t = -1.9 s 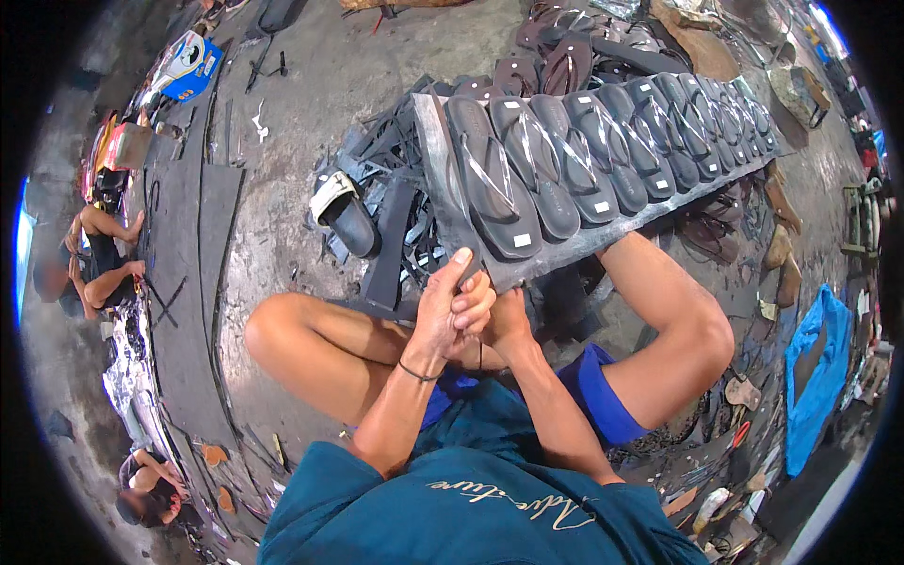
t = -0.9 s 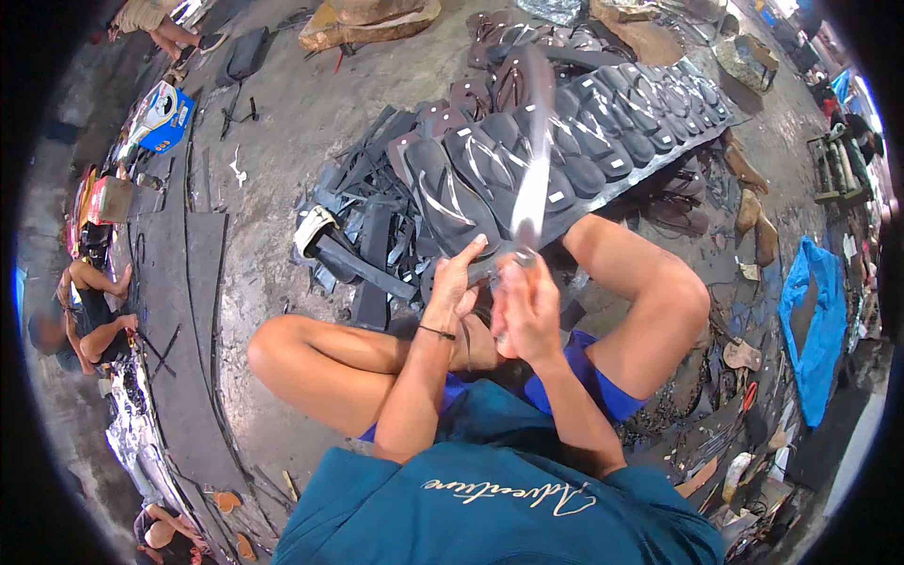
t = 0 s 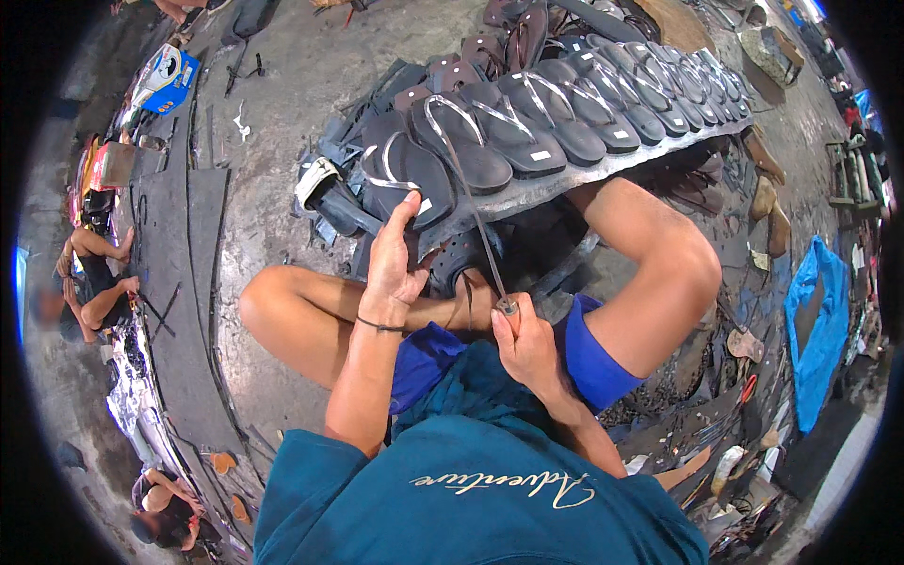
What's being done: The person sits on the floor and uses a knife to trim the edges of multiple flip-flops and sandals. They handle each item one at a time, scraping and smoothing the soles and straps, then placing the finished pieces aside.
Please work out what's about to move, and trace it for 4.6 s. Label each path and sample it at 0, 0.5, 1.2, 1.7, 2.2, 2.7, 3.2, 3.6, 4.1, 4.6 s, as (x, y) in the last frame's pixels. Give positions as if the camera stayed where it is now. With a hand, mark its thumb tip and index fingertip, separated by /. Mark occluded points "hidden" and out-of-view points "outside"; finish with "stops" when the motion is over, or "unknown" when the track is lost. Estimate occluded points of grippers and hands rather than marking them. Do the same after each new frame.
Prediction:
long knife with orange handle: (484, 240) (474, 218) (464, 190) (455, 169) (512, 80) (537, 171) (483, 223) (468, 196) (453, 177) (451, 163)
rubber sheet with a row of black flip-flops: (565, 124) (558, 136) (569, 127) (581, 118) (591, 107) (585, 111) (576, 119) (572, 120) (571, 127) (567, 130)
black flip-flop with silver straps: (404, 172) (411, 195) (413, 212) (318, 165) (321, 150) stops
black flip-flop with silver straps: hidden hidden (464, 167) (453, 157) (454, 155) (441, 147) (415, 156) (419, 163) (425, 176) (430, 181)
left hand: (413, 196)/(422, 191) (423, 222)/(434, 217) (413, 237)/(430, 231) (404, 189)/(422, 187) (478, 162)/(453, 164) (458, 150)/(462, 151) (421, 157)/(432, 158) (427, 164)/(433, 168) (438, 183)/(445, 182) (442, 188)/(457, 193)
right hand: (496, 317)/(508, 307) (483, 272)/(496, 266) (436, 214)/(441, 193) (442, 218)/(444, 223) (519, 141)/(545, 117) (542, 243)/(548, 230) (504, 303)/(517, 295) (492, 271)/(503, 269) (469, 260)/(472, 239) (452, 246)/(461, 213)

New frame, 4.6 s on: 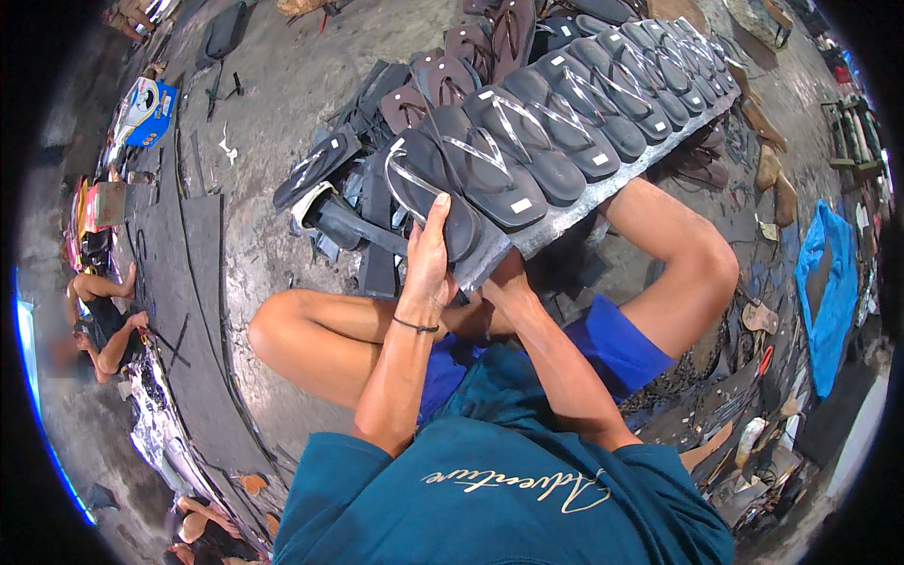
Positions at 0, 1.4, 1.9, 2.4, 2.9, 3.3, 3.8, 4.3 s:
long knife with orange handle: (448, 167) (475, 106) (574, 160) (536, 246) (494, 247) (487, 232) hidden hidden
rubber sheet with a row of black flip-flops: (572, 130) (607, 123) (601, 111) (584, 147) (577, 148) (575, 153) (579, 140) (582, 149)
black flip-flop with silver straps: (429, 191) (389, 207) (342, 200) stops
black flip-flop with silver straps: hidden hidden (474, 163) (424, 215) (418, 208) (428, 217) (433, 227) (418, 245)
left hand: (443, 197)/(459, 200) (402, 232)/(424, 229) (505, 180)/(496, 184) (432, 219)/(451, 218) (424, 218)/(444, 218) (438, 230)/(445, 224) (439, 238)/(451, 234) (413, 266)/(436, 259)
right hand: (459, 252)/(464, 217) (450, 178)/(430, 201) (562, 211)/(561, 214) (548, 336)/(548, 321) (520, 331)/(534, 322) (501, 290)/(519, 280) (474, 248)/(473, 223) (418, 195)/(436, 187)

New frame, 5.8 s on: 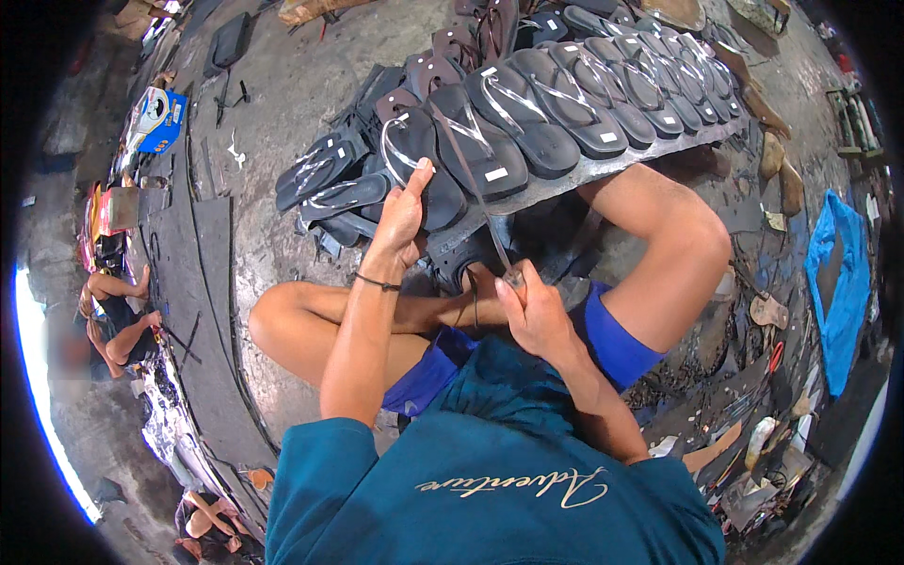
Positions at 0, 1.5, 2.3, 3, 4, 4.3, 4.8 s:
long knife with orange handle: hidden hidden (500, 79) (605, 166) (496, 230) hidden hidden
rubber sheet with a row of black flip-flops: (565, 124) (588, 112) (588, 112) (594, 104) (554, 145) (560, 139) (563, 140)
black flip-flop with silver straps: (421, 167) (447, 213) (404, 186) hidden (386, 86) stops
black flip-flop with silver straps: hidden hidden hidden (487, 143) (446, 192) (452, 201) (456, 205)
left hand: (426, 163)/(446, 173) (431, 224)/(455, 229) (400, 216)/(430, 219) (507, 159)/(496, 163) (444, 208)/(453, 209) stops
right hand: (503, 289)/(516, 282) (440, 172)/(453, 164) (460, 139)/(440, 177) (575, 232)/(579, 230) (509, 281)/(528, 272) (505, 256)/(514, 241) (491, 235)/(491, 204)

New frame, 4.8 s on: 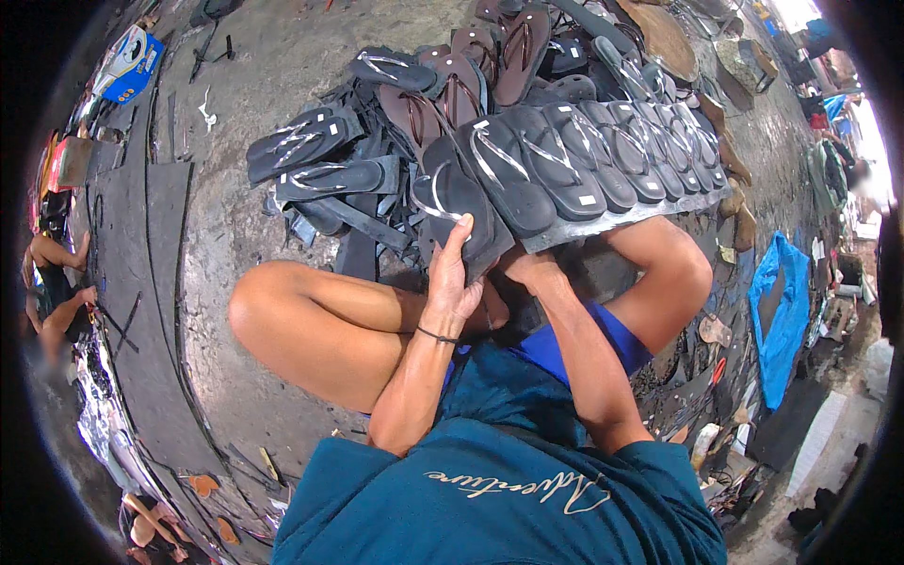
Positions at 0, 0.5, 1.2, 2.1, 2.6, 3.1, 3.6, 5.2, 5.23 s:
long knife with orange handle: hidden hidden hidden (642, 144) (661, 193) (597, 206) (580, 107) hidden hidden
rubber sheet with a row of black flip-flops: (593, 167) (595, 170) (618, 166) (649, 186) (649, 186) (601, 164) (595, 158) (602, 183) (603, 182)
black flip-flop with silver straps: (458, 206) (458, 208) (454, 208) (483, 330) (496, 318) (410, 120) stops
black flip-flop with silver straps: (506, 172) (515, 178) (514, 176) (524, 177) (524, 177) (491, 194) (498, 156) (490, 194) (491, 195)
left hand: (464, 216)/(471, 216) (464, 222)/(473, 219) (446, 232)/(454, 229) (446, 252)/(461, 255) (459, 234)/(462, 231) (493, 196)/(477, 210) (507, 160)/(506, 173) (492, 200)/(508, 204) (492, 201)/(509, 205)
right hand: (487, 241)/(488, 211) (459, 209)/(468, 184) (431, 193)/(440, 184) (611, 168)/(556, 178) (580, 224)/(550, 253) (574, 263)/(575, 252) (570, 143)/(600, 130) (491, 246)/(503, 218) (489, 241)/(501, 213)

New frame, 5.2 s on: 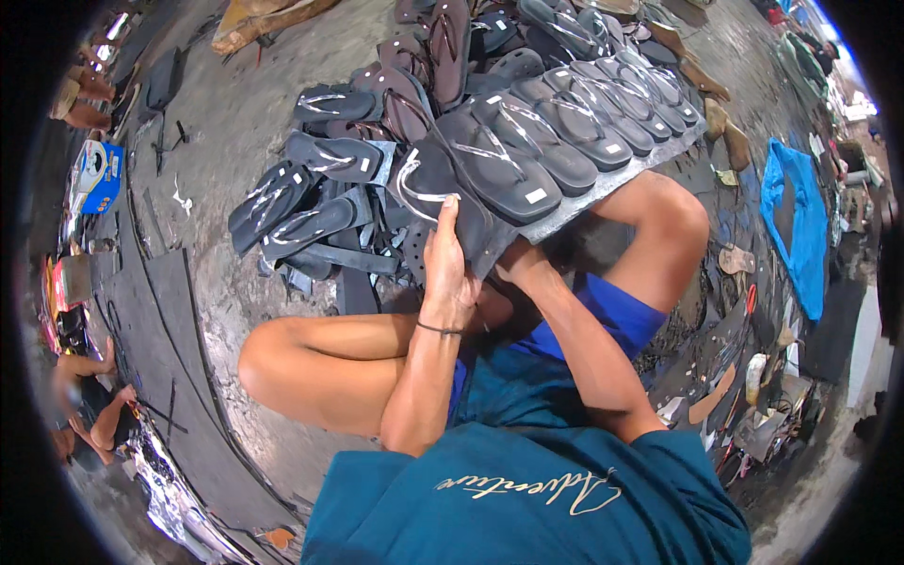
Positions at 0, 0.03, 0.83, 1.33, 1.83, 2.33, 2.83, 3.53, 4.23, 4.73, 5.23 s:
long knife with orange handle: hidden hidden outside (500, 91) (764, 241) (656, 286) (674, 249) (640, 260) (630, 261) (626, 269) (629, 275)
rubber sheet with a row of black flip-flops: (565, 141) (566, 141) (577, 118) (577, 118) (577, 118) (594, 104) (600, 107) (588, 104) stops
black flip-flop with silver straps: (441, 195) (442, 196) (381, 205) (380, 173) (290, 180) hidden hidden hidden hidden hidden hidden
black flip-flop with silver straps: (497, 167) (499, 168) (512, 169) (512, 169) (512, 169) (504, 149) (512, 145) (502, 142) stops
left hand: (451, 197)/(471, 195) (451, 198)/(472, 196) (384, 246)/(412, 252) (399, 205)/(418, 190) (343, 182)/(350, 180) (434, 155)/(447, 159) (434, 153)/(447, 157) (443, 152)/(454, 156) stops
right hand: (473, 239)/(477, 208) (470, 235)/(473, 204) (459, 33)/(412, 69) (465, 175)/(453, 182) (754, 261)/(738, 252) (654, 301)/(647, 307) (654, 278)/(668, 266) (626, 296)/(637, 281) (627, 296)/(639, 281) (622, 307)/(632, 290) (623, 309)/(634, 292)

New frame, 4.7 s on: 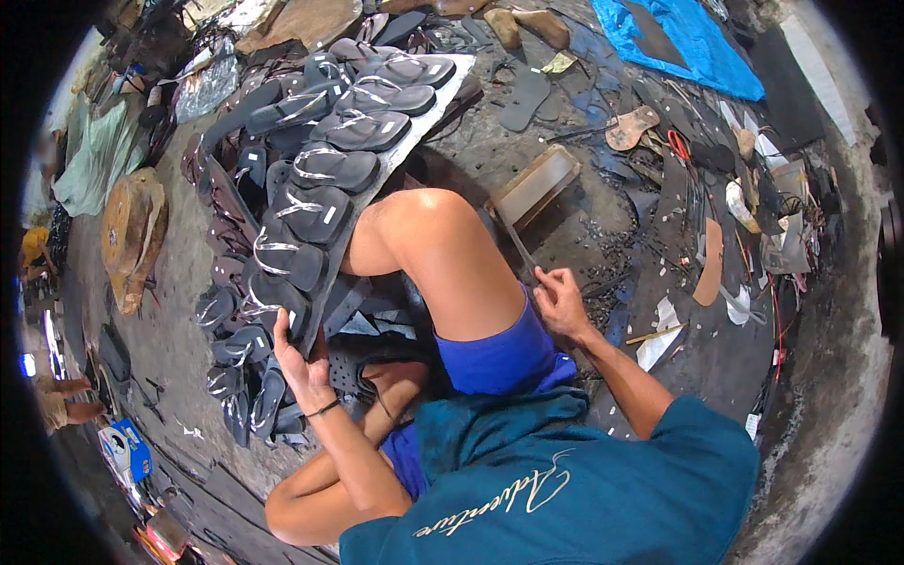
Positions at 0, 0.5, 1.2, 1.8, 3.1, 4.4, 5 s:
long knife with orange handle: (520, 247) (528, 248) (584, 232) hidden (352, 317) (252, 334) (378, 309)
rubber sheet with a row of black flip-flops: (342, 167) (344, 164) (345, 168) (339, 190) (334, 223) (339, 224) (336, 212)
black flip-flop with silver straps: (275, 304) (278, 300) (277, 300) (278, 298) (286, 338) (232, 395) (212, 389)
left hand: (279, 312)/(289, 305) (279, 311)/(289, 306) (277, 310)/(289, 306) (287, 300)/(302, 292) (306, 341)/(314, 332) (255, 398)/(266, 374) (292, 289)/(313, 288)
right hand: (542, 282)/(541, 259) (546, 282)/(545, 259) (593, 260)/(591, 266) (562, 284)/(561, 259) (373, 340)/(383, 319) (288, 365)/(299, 350) (430, 366)/(432, 350)

